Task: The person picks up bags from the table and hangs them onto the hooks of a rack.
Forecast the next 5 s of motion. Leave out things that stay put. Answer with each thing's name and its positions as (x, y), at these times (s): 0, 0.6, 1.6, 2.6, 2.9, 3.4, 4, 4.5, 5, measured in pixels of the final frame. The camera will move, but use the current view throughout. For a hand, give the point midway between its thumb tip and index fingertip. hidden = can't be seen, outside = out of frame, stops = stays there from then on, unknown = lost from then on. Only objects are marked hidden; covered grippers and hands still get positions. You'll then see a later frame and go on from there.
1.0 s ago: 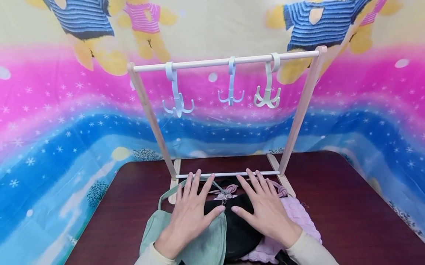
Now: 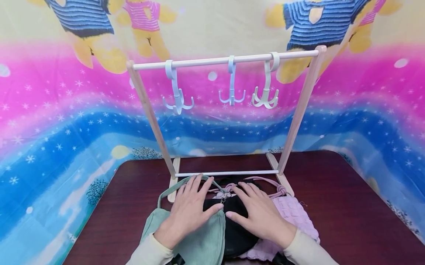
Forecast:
left hand: (219, 191) (206, 193) (196, 190) (175, 186) (173, 189) (171, 196) (168, 194) stops
right hand: (231, 199) (227, 197) (221, 194) (215, 190) (218, 191) (220, 193) (223, 193) stops

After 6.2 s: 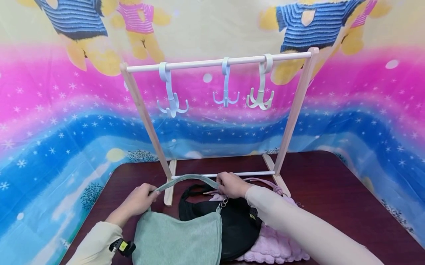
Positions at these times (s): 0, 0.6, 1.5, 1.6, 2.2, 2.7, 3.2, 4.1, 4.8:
green corduroy shoulder bag: (177, 239) (177, 240) (176, 241) (176, 241) (176, 240) (177, 238) (178, 236) (173, 228) (173, 218)
left hand: (159, 198) (158, 199) (159, 197) (159, 197) (157, 194) (156, 189) (155, 183) (145, 170) (145, 168)
right hand: (221, 189) (220, 189) (218, 185) (218, 185) (216, 183) (214, 180) (212, 176) (205, 165) (208, 153)

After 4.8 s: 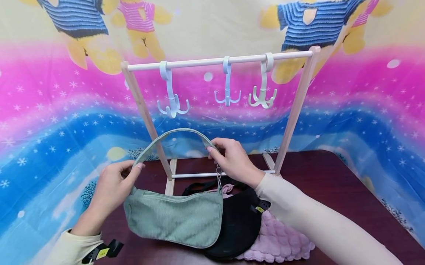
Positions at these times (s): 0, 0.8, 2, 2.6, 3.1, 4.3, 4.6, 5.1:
green corduroy shoulder bag: (174, 217) (178, 207) (181, 205) (182, 205) (181, 204) (180, 199) (179, 197) (179, 193)
left hand: (145, 167) (142, 165) (146, 163) (145, 162) (145, 161) (141, 160) (141, 157) (141, 155)
right hand: (208, 152) (209, 136) (210, 142) (212, 140) (211, 138) (208, 133) (208, 132) (207, 128)

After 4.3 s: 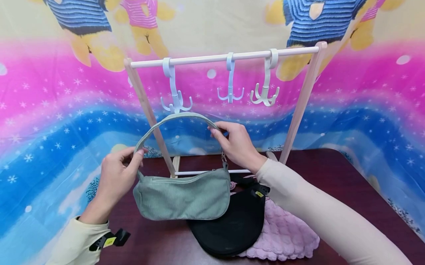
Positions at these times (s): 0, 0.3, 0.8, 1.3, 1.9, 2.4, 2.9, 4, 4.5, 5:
green corduroy shoulder bag: (183, 197) (182, 195) (182, 191) (181, 187) (180, 182) (179, 178) stops
left hand: (144, 157) (144, 154) (144, 153) (143, 150) (143, 143) (142, 138) (142, 136) (146, 134) (147, 135) (149, 137)
right hand: (211, 131) (211, 130) (210, 126) (209, 122) (209, 119) (206, 117) (203, 115) (202, 118) stops

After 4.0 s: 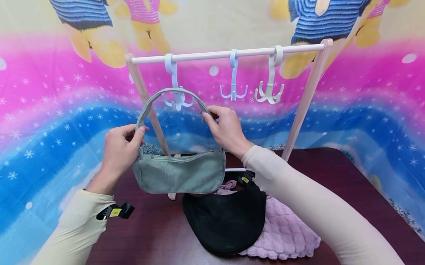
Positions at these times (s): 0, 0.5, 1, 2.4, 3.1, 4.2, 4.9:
left hand: (147, 132) (148, 133) (150, 135) (153, 138) (153, 141) (153, 148) (155, 148)
right hand: (204, 116) (204, 118) (204, 119) (206, 125) (205, 129) (205, 133) (203, 135)

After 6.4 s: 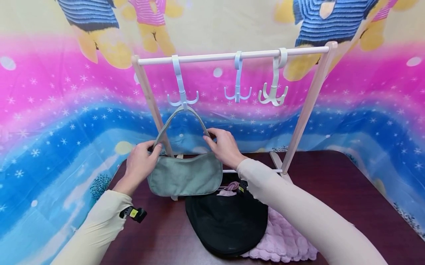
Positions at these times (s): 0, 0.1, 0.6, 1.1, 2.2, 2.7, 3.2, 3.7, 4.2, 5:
left hand: (163, 147) (163, 145) (161, 146) (159, 147) (158, 154) (164, 162) (174, 170) (182, 181) (189, 194) (191, 200)
right hand: (204, 136) (205, 136) (207, 136) (214, 137) (229, 154) (237, 164) (246, 175) (255, 181) (258, 182) (257, 188)

